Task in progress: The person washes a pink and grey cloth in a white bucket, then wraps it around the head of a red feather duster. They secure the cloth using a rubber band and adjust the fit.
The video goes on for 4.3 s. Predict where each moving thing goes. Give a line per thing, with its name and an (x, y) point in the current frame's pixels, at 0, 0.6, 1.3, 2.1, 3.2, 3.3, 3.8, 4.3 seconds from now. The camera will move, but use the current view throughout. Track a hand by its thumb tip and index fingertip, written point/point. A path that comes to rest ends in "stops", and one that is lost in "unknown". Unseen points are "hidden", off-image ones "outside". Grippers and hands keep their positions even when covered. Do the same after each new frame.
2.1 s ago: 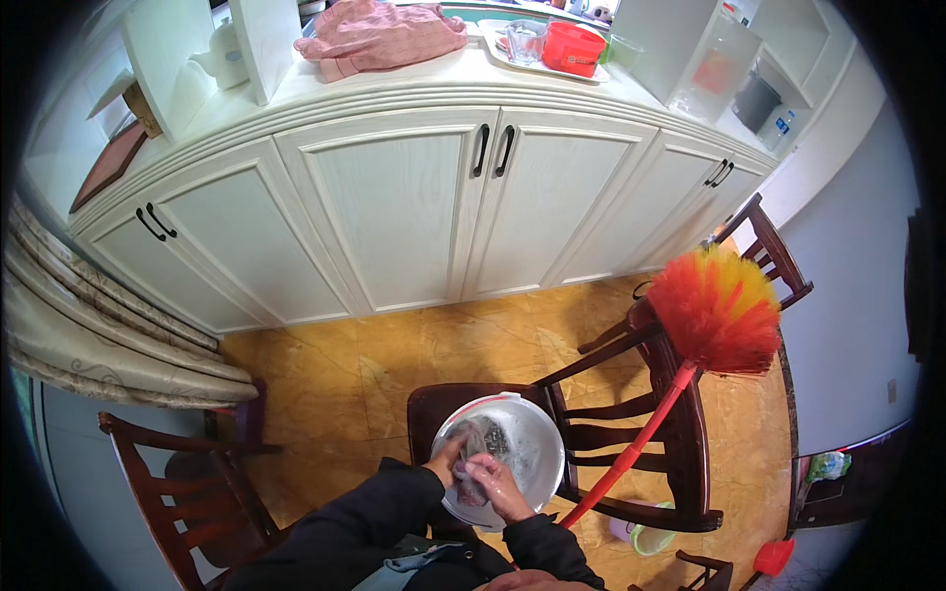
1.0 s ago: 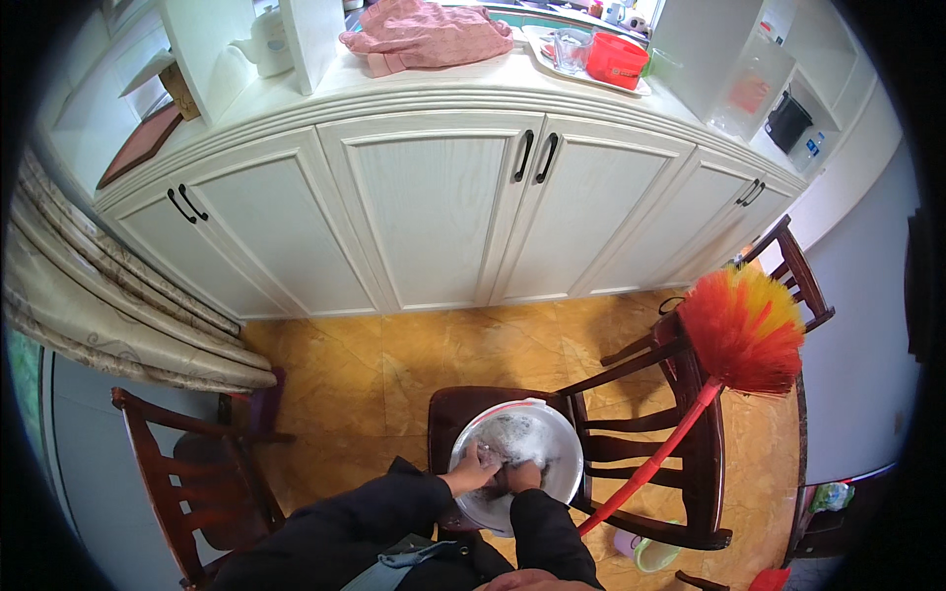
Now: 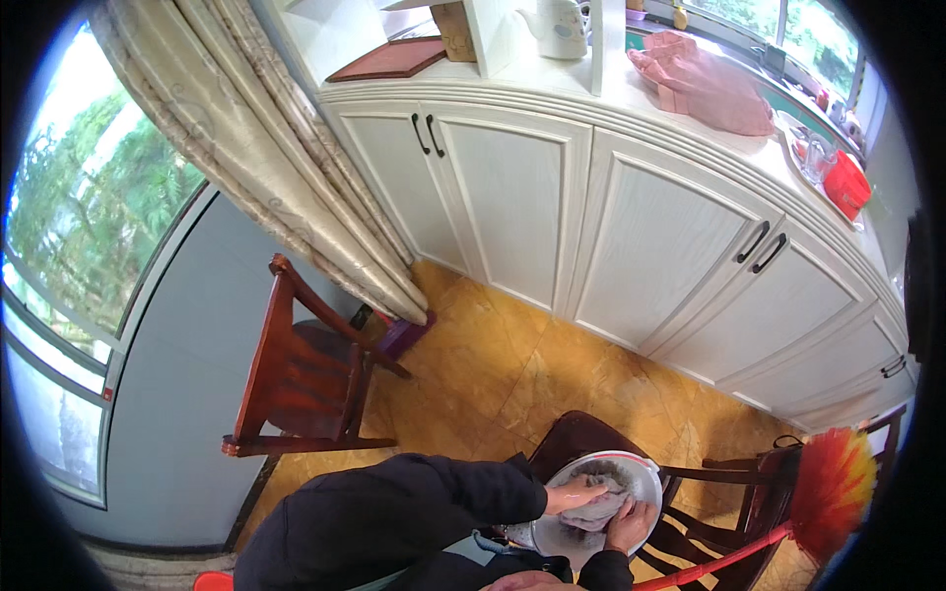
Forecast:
pink and grey cloth: (594, 502) (574, 501) (584, 503) (573, 499) (581, 489) (575, 497) (577, 486) (584, 509)
left hand: (606, 490)/(597, 494) (586, 470)/(569, 477) (589, 488)/(590, 496) (585, 470)/(588, 485) (579, 487)/(570, 468) (584, 485)/(571, 467) (588, 473)/(600, 482) (586, 484)/(584, 479)
right hand: (630, 499)/(634, 506) (589, 489)/(589, 487) (615, 492)/(616, 495) (567, 502)/(570, 502) (585, 510)/(599, 505) (581, 505)/(586, 505) (572, 488)/(579, 485) (617, 506)/(617, 510)

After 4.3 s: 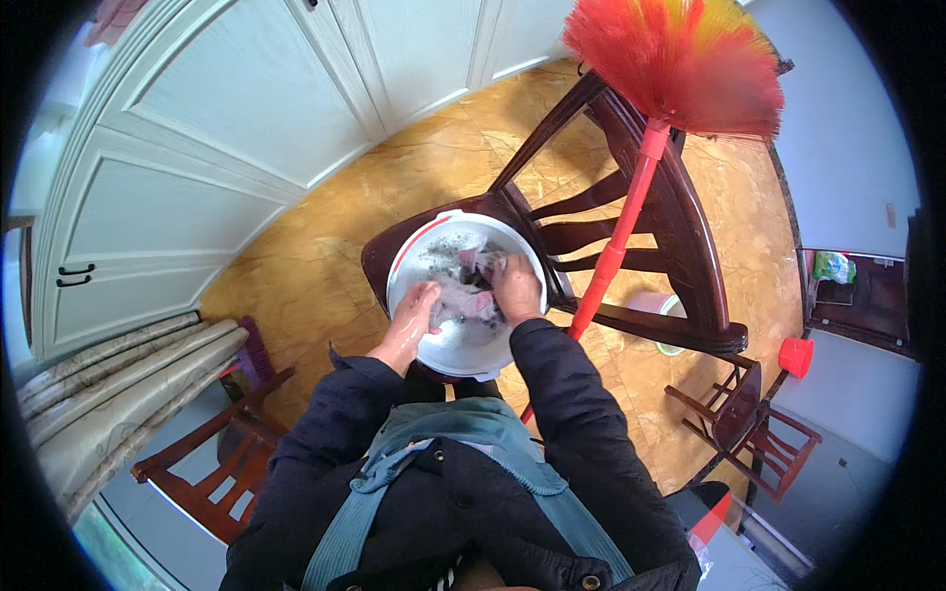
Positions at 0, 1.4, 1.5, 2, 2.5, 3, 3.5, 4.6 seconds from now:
left hand: (434, 288)/(435, 282) (467, 330)/(472, 296) (463, 334)/(468, 289) (414, 292)/(437, 298) (450, 280)/(461, 271) (450, 278)/(447, 258) (458, 317)/(457, 287) (461, 309)/(455, 288)
right hand: (493, 264)/(499, 265) (459, 334)/(467, 276) (456, 324)/(467, 269) (480, 286)/(485, 257) (485, 287)/(478, 270) (488, 299)/(481, 281) (465, 293)/(458, 293) (493, 267)/(490, 250)

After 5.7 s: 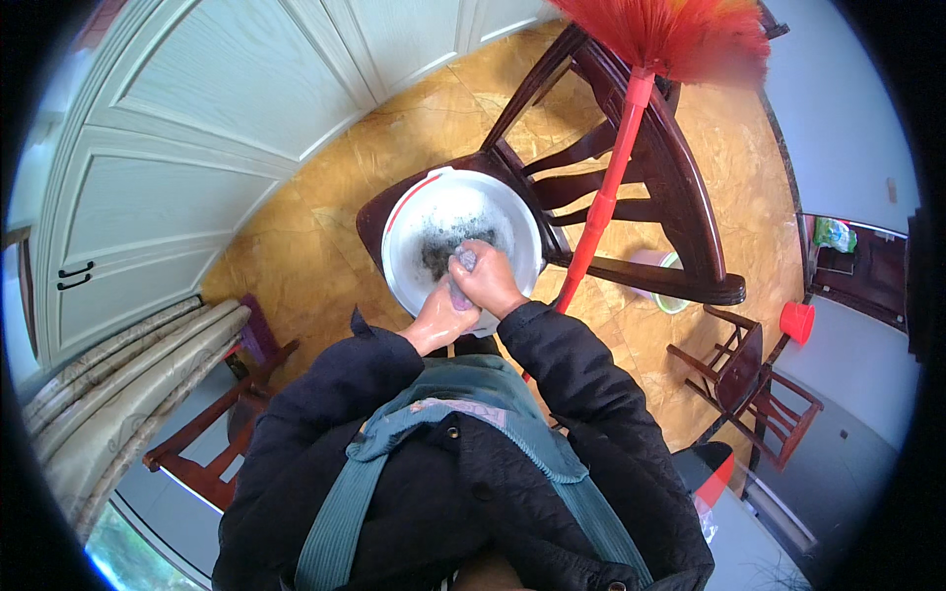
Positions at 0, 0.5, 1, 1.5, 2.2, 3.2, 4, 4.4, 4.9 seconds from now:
pink and grey cloth: (461, 281) (470, 249) (457, 280) (407, 319) (389, 272) (551, 224) (571, 269) (538, 208) (525, 152)
left hand: (479, 307)/(473, 287) (444, 262)/(441, 241) (444, 306)/(429, 225) (157, 189)/(201, 145) (111, 230)/(244, 205) (122, 96)/(155, 85) (315, 242)/(383, 177) (223, 97)/(245, 55) unknown
right hand: (452, 260)/(460, 248) (488, 230)/(485, 205) (507, 274)/(487, 243) (691, 310)/(669, 297) (672, 227)/(653, 193) (850, 273)/(835, 261) (734, 306)/(743, 289) (686, 270)/(715, 228) (769, 207)/(752, 180)

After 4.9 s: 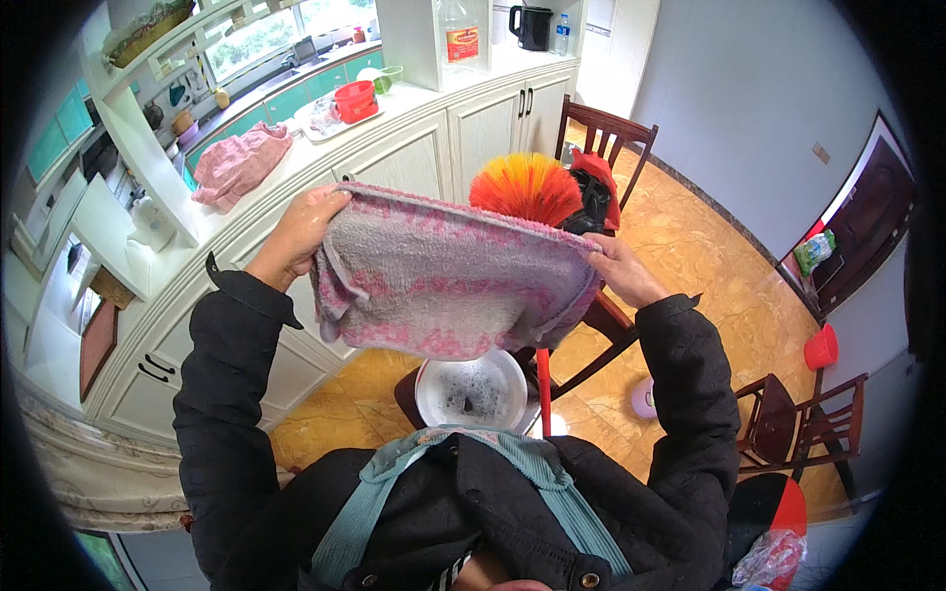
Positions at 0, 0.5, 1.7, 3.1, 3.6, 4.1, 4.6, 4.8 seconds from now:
pink and grey cloth: (451, 275) (400, 344) (511, 111) (510, 230) (530, 212) (574, 207) (581, 228) (574, 218)
red and yellow long-handled duster: (526, 197) (526, 197) (526, 197) (551, 326) (567, 326) (585, 351) (583, 390) (589, 402)
left hand: (346, 194)/(362, 199) (292, 263)/(310, 251) (370, 132)/(364, 145) (487, 246)/(488, 231) (523, 236)/(523, 224) (606, 282)/(616, 259) (608, 315)/(611, 288) (617, 320)/(619, 296)
right hand: (580, 257)/(571, 252) (517, 436)/(476, 411) (627, 118)/(618, 109) (521, 272)/(550, 234) (526, 255)/(547, 230) (605, 251)/(591, 240) (615, 282)/(602, 267) (642, 268)/(618, 265)

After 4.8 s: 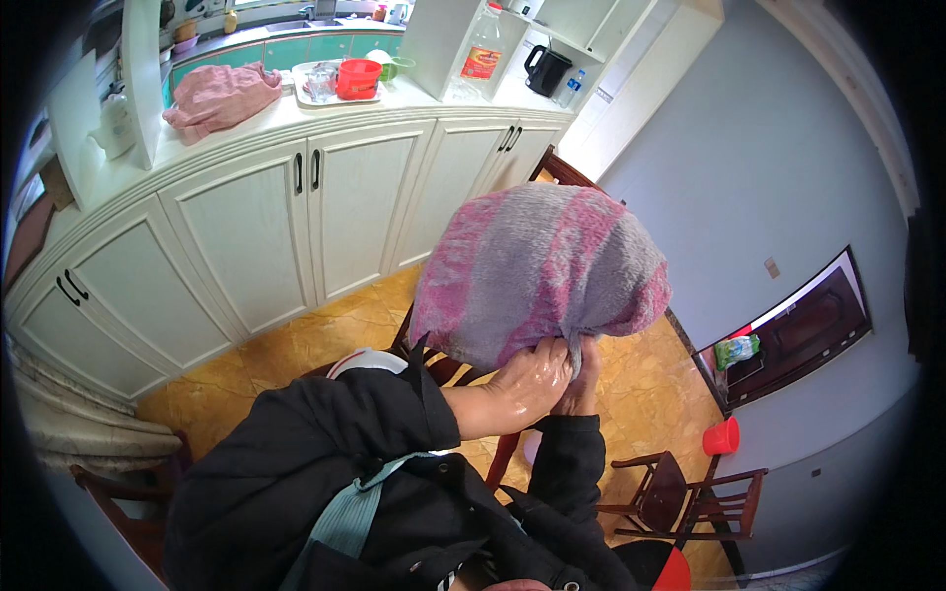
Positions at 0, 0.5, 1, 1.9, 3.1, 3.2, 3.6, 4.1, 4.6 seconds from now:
pink and grey cloth: (535, 273) (643, 294) (642, 304) (552, 315) (568, 296) (569, 296) (566, 281) (553, 308) (520, 269)
red and yellow long-handled duster: (506, 451) (577, 431) (610, 328) (556, 382) (518, 455) (518, 454) (521, 446) (547, 309) (509, 428)
left hand: (549, 380)/(557, 358) (526, 286)/(506, 216) (508, 233)/(527, 224) (482, 209)/(489, 202) (556, 372)/(568, 357) (555, 374)/(567, 359) (539, 340)/(557, 317) (460, 298)/(429, 241) (413, 230)/(426, 240)
right hand: (584, 338)/(561, 328) (656, 348)/(636, 314) (632, 364)/(617, 333) (553, 386)/(544, 353) (556, 358)/(539, 335) (562, 356)/(540, 336) (562, 331)/(548, 312) (580, 322)/(563, 302) (516, 305)/(544, 280)

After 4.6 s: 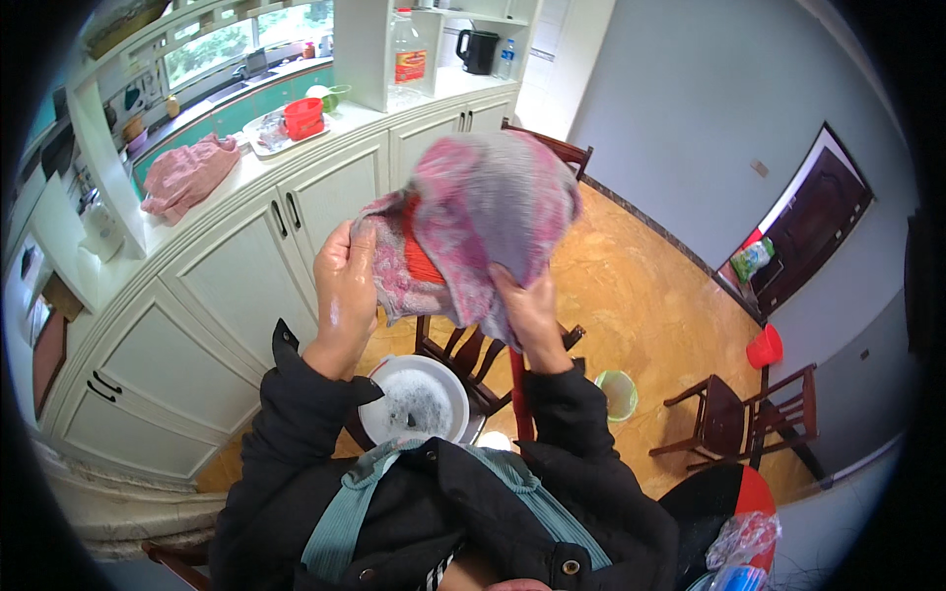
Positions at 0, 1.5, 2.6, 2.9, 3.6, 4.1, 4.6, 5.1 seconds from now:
pink and grey cloth: (480, 229) (428, 166) (298, 183) (290, 214) (285, 288) (257, 335) (255, 338) (272, 327)
red and yellow long-handled duster: (519, 377) (469, 359) (389, 366) (392, 379) (382, 399) (341, 406) (336, 406) (347, 395)
small grey rag: hidden hidden hidden hidden hidden hidden (405, 417) (395, 369)
left hand: (372, 224)/(386, 229) (430, 261)/(432, 237) (316, 287)/(341, 259) (314, 331)/(355, 283) (332, 364)/(337, 350) (297, 389)/(299, 382) (294, 390)/(297, 387) (315, 378)/(318, 369)
right hand: (492, 263)/(513, 234) (439, 227)/(433, 205) (391, 222)/(381, 240) (346, 255)/(341, 241) (377, 336)/(372, 335) (421, 426)/(436, 412) (404, 415)/(411, 413) (404, 368)/(400, 370)

